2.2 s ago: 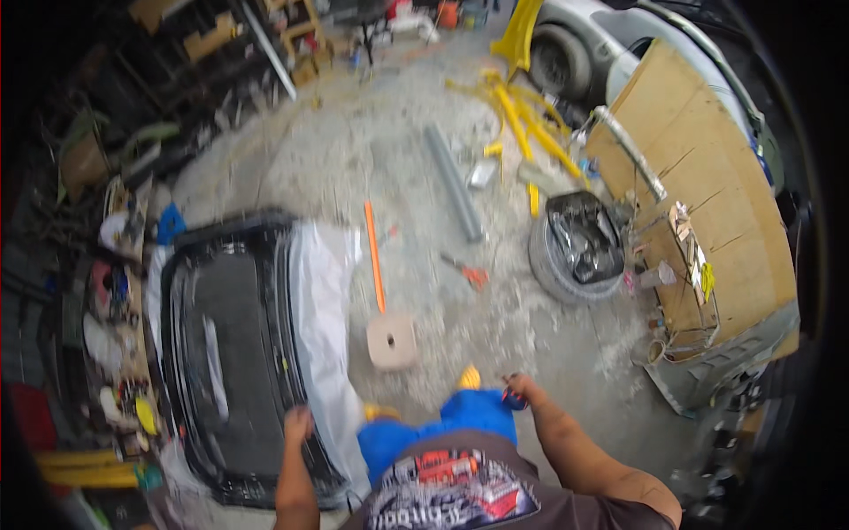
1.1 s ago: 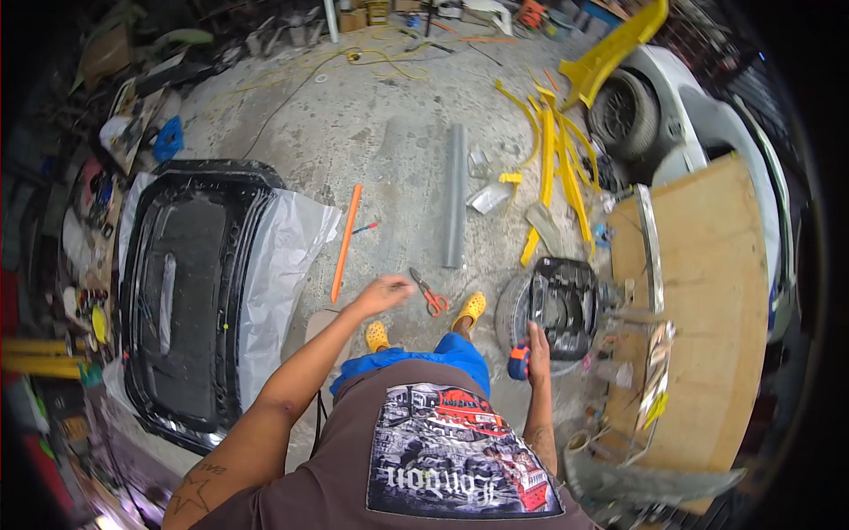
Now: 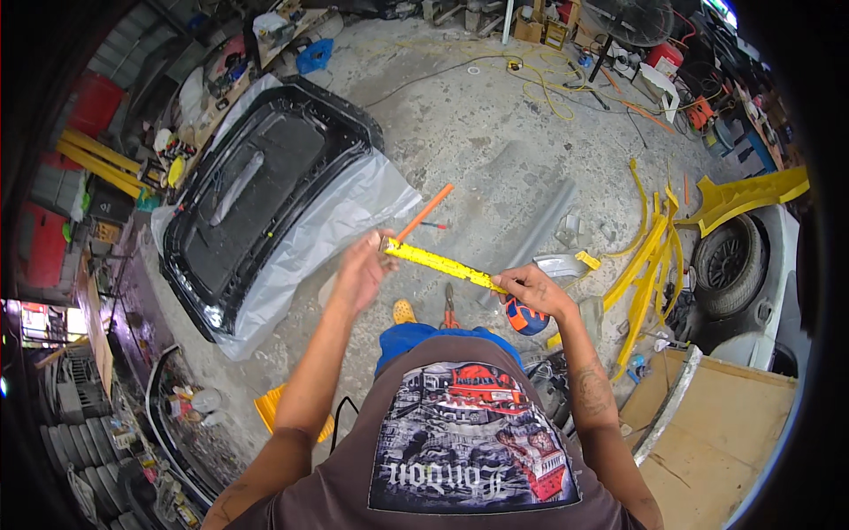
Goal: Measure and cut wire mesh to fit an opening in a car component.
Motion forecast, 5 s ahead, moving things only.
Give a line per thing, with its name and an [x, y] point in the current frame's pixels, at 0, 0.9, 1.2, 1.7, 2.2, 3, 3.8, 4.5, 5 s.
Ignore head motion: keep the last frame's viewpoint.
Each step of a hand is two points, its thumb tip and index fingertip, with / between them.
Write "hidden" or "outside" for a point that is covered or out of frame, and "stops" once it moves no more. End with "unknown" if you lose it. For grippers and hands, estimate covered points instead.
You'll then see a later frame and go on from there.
blue and orange tape measure: [524, 315] [517, 332] [519, 335] [521, 333] [501, 345] [497, 345] [505, 315] hidden hidden
orange-handled tin snips: [448, 310] [448, 310] [448, 310] [448, 310] [448, 310] [448, 310] [448, 310] [452, 260] [396, 280]
left hand: [382, 240]/[393, 241] [424, 254]/[431, 254] [432, 257]/[437, 255] [438, 266]/[442, 254] [425, 276]/[433, 282] [368, 288]/[367, 289] [440, 317]/[446, 318] [431, 277]/[430, 268] [390, 295]/[387, 290]
right hand: [497, 280]/[496, 294] [503, 292]/[498, 301] [505, 295]/[501, 305] [508, 295]/[503, 306] [478, 312]/[481, 295] [502, 323]/[510, 330] [517, 302]/[522, 298] [438, 270]/[438, 269] [453, 282]/[465, 259]

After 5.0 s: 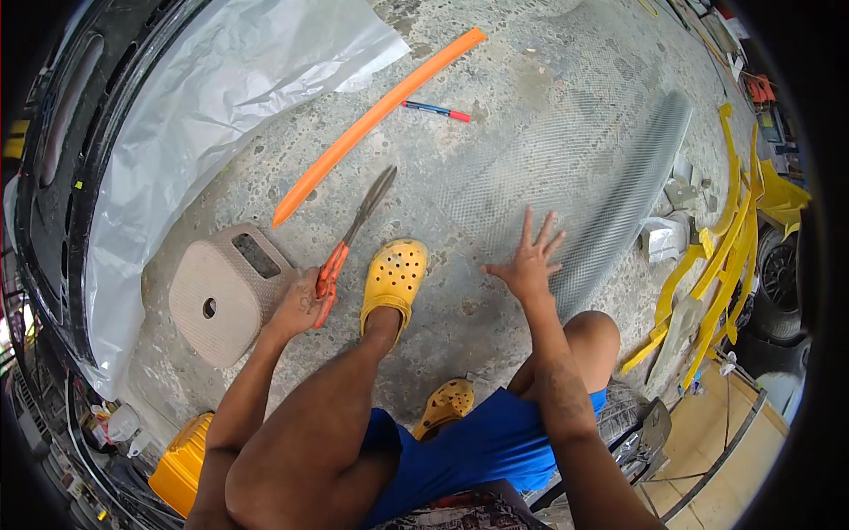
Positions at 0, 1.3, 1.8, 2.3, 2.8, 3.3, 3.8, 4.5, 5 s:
orange-handled tin snips: [346, 245] [390, 243] [382, 273] [387, 269] [393, 261] [397, 253] stops
partly unrolled roll of wire mesh: [590, 196] [590, 196] [590, 196] [590, 196] [592, 177] stops
left hand: [330, 292]/[323, 277] [372, 285]/[360, 282] [369, 313]/[362, 302] [371, 309]/[363, 299] [373, 300]/[368, 286] [378, 290]/[374, 271] [380, 290]/[375, 276] stops
right hand: [488, 259]/[526, 206] [505, 246]/[515, 210] [443, 184]/[424, 171] [428, 187]/[423, 171] [426, 192]/[429, 182] [426, 192]/[432, 184] stops

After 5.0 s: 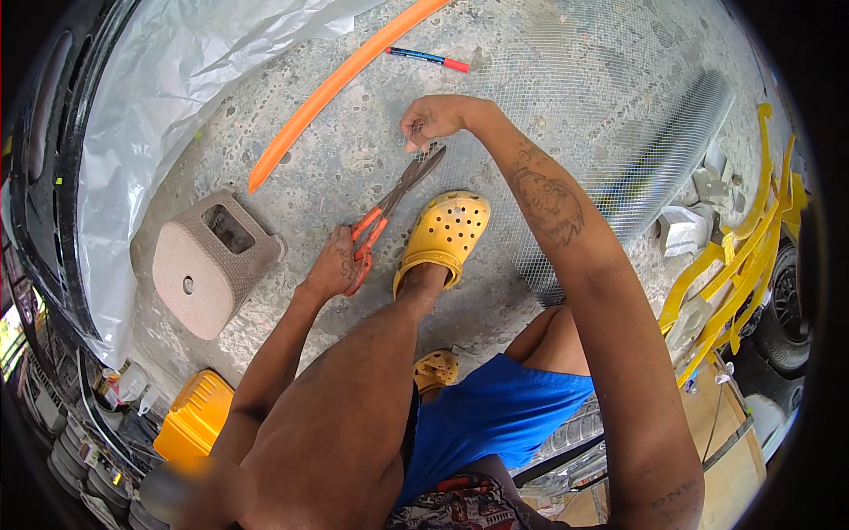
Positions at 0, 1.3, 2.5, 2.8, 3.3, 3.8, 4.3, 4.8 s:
orange-handled tin snips: [383, 212] [389, 208] [389, 202] [396, 192] [394, 194] [401, 187] stops
left hand: [361, 251]/[355, 235] [361, 248]/[358, 233] [360, 244]/[359, 226] [367, 237]/[363, 216] [364, 236]/[362, 221] [375, 232]/[365, 211] [377, 228]/[365, 216] [377, 222]/[370, 209]

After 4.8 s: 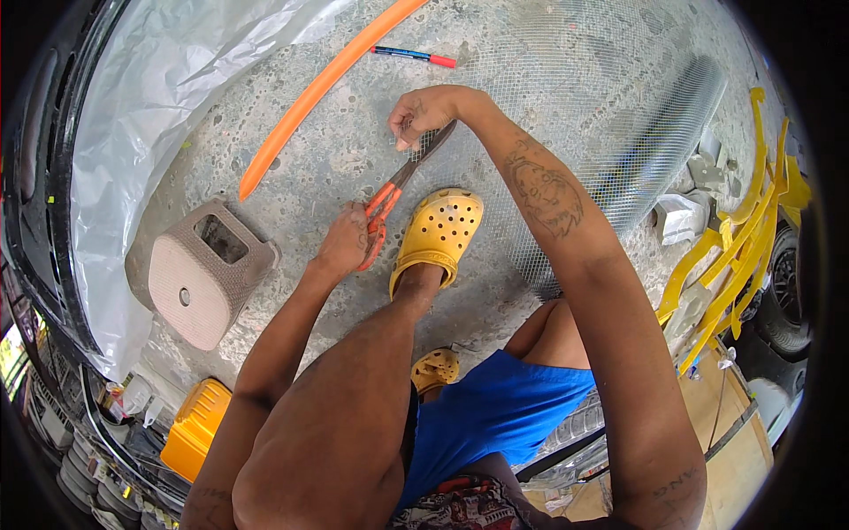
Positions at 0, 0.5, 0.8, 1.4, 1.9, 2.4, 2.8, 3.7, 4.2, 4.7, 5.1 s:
orange-handled tin snips: [397, 183] [400, 176] [399, 177] [408, 166] [410, 169] [414, 164] [414, 163] [419, 157] [420, 154] stops
partly unrolled roll of wire mesh: [604, 146] [602, 146] [601, 145] [610, 146] [616, 141] [621, 139] stops
left hand: [371, 225]/[363, 212] [379, 220]/[366, 202] [380, 217]/[370, 206] [382, 205]/[377, 202] [378, 205]/[377, 205] [386, 208]/[376, 197] [384, 204]/[376, 196] [391, 196]/[377, 185] [388, 194]/[375, 179] [395, 195]/[385, 187] [391, 194]/[388, 189]
right hand: [401, 150]/[413, 144] [402, 150]/[413, 144] [401, 149]/[413, 142] [408, 134]/[405, 127] [425, 127]/[425, 123] stops

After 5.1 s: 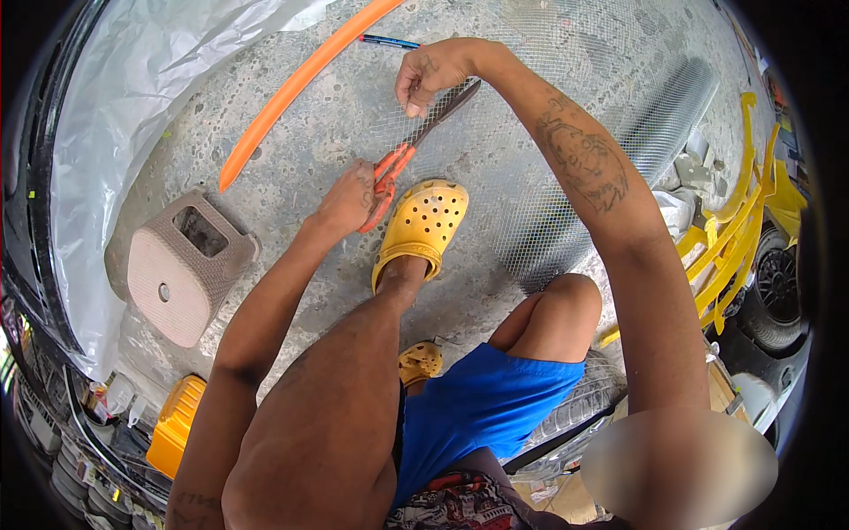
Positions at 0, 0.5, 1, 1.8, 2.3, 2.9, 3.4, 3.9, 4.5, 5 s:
orange-handled tin snips: [411, 144] [416, 143] [419, 141] [422, 142] [427, 135] [428, 135] [428, 126] stops
left hand: [375, 185]/[372, 180] [381, 181]/[374, 173] [384, 180]/[375, 174] [387, 181]/[384, 180] [395, 177]/[387, 170] [397, 172]/[392, 182] [397, 161]/[390, 163] [394, 163]/[389, 163] [400, 168]/[389, 160] [394, 160]/[391, 165]
right hand: [414, 116]/[414, 113] [417, 114]/[415, 112] [416, 111]/[413, 109] [418, 112]/[416, 111] [414, 108]/[416, 107] [416, 104]/[416, 103] stops

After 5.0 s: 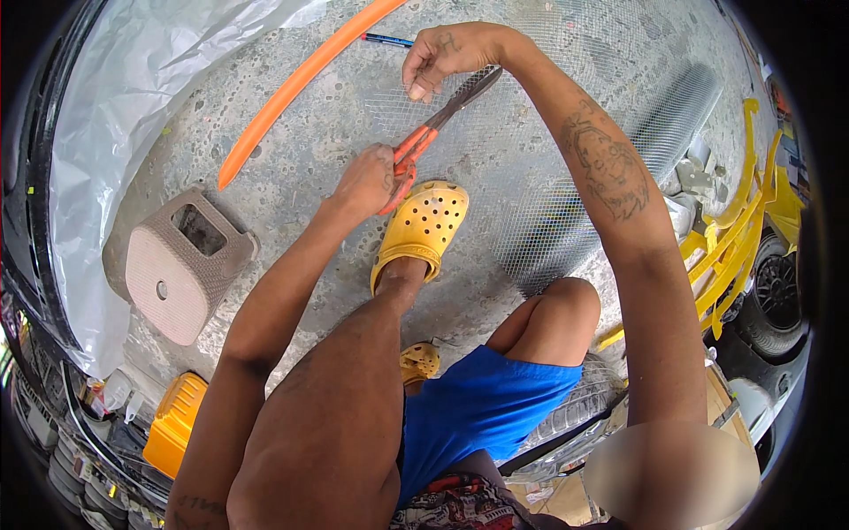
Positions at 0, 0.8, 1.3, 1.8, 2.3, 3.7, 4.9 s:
orange-handled tin snips: [431, 127] [436, 127] [439, 123] [441, 118] [446, 117] [458, 104] [462, 101]
partly unrolled roll of wire mesh: [633, 131] [639, 131] [638, 128] [642, 128] [646, 127] [575, 145] [585, 139]
left hand: [393, 160]/[390, 165] [404, 163]/[396, 167] [413, 161]/[398, 162] [408, 153]/[401, 157] [413, 150]/[411, 159] [425, 143]/[412, 140] [424, 133]/[418, 140]
right hand: [417, 100]/[417, 98] [417, 91]/[418, 90] [416, 88]/[419, 89] [420, 79]/[416, 78] [425, 73]/[422, 75] [424, 56]/[422, 58] [440, 31]/[430, 39]

